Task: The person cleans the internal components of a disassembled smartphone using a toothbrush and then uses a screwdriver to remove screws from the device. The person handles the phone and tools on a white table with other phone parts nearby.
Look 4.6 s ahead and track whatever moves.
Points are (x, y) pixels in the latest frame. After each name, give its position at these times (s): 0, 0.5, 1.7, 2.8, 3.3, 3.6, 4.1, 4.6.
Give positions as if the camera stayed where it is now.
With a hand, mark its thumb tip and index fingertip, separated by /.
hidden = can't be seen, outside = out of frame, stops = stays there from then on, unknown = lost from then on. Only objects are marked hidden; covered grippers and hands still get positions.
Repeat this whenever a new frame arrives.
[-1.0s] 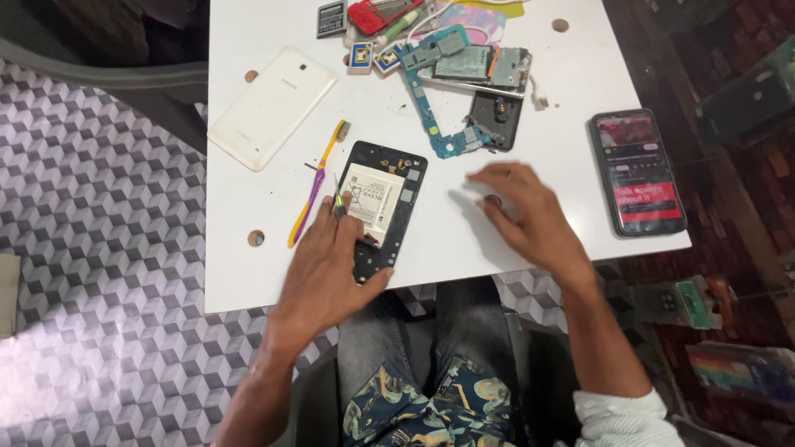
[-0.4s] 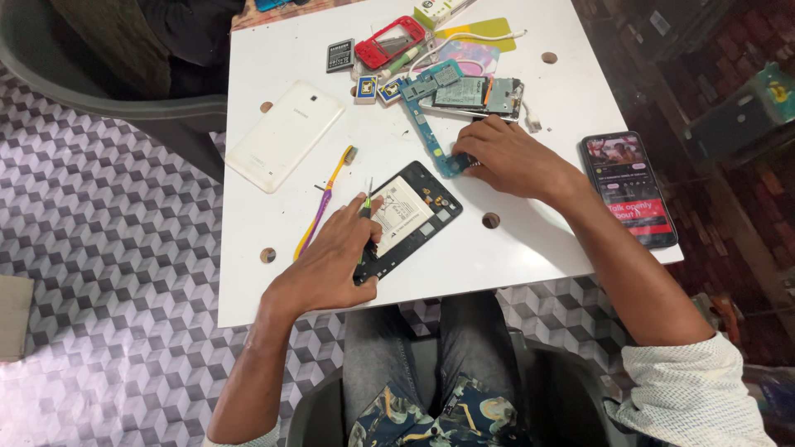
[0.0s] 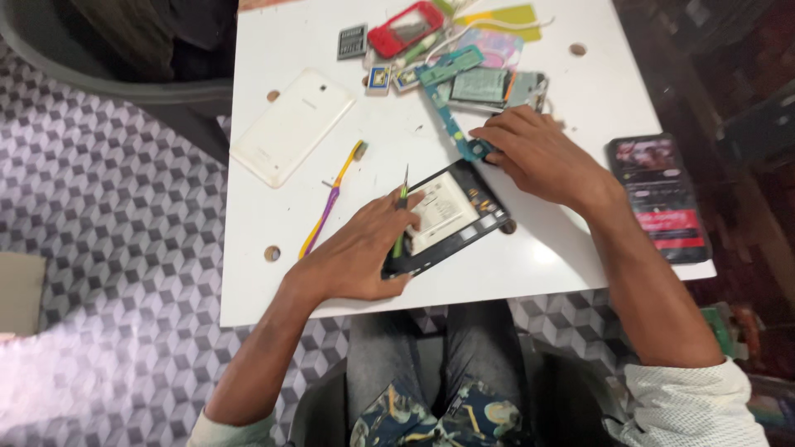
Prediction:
green and black screwdriver: (401, 216) (372, 170) (355, 190) (354, 178) (355, 174) (355, 172) (348, 172) (373, 184)
left hand: (400, 279)/(413, 229) (382, 177)/(390, 184) (374, 171)/(377, 159) (378, 167)/(372, 163) (377, 166)/(367, 161) (376, 165)/(366, 161) (372, 158)/(369, 157) (392, 183)/(393, 163)
right hand: (487, 163)/(474, 133) (485, 181)/(458, 157) (453, 213)/(480, 210) (696, 149)/(690, 135) (683, 146)/(672, 132) (728, 118)/(689, 130) (549, 195)/(581, 152) (446, 153)/(445, 126)

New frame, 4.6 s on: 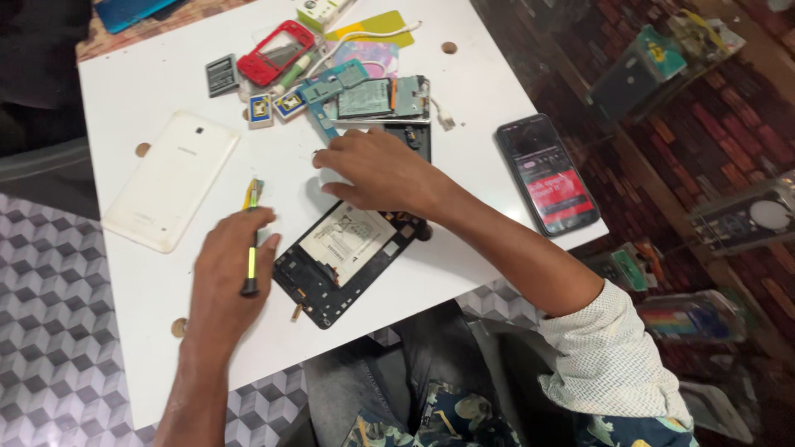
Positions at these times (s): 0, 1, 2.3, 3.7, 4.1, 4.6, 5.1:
black opened tablet body with white battery: (348, 252) (346, 240) (312, 240) (312, 241) (312, 242) (316, 237) (316, 237)
green and black screwdriver: (252, 246) (289, 249) (220, 222) (215, 222) (212, 223) (221, 239) (217, 235)
blue circuit board: (322, 115) (322, 115) (317, 115) (307, 142) stops
silver opened phone chassis: (380, 99) (368, 98) (344, 82) (355, 101) (354, 102) (355, 109) (355, 109)
left hand: (274, 238)/(269, 219) (334, 315)/(301, 227) (283, 250)/(245, 228) (277, 251)/(240, 228) (273, 250)/(236, 226) (220, 259)/(240, 242) (238, 229)/(222, 225)
right hand: (329, 190)/(320, 162) (370, 128)/(362, 107) (375, 93)/(365, 76) (376, 90)/(367, 81) (374, 120)/(364, 93) (342, 129)/(336, 115) (434, 261)/(428, 249)

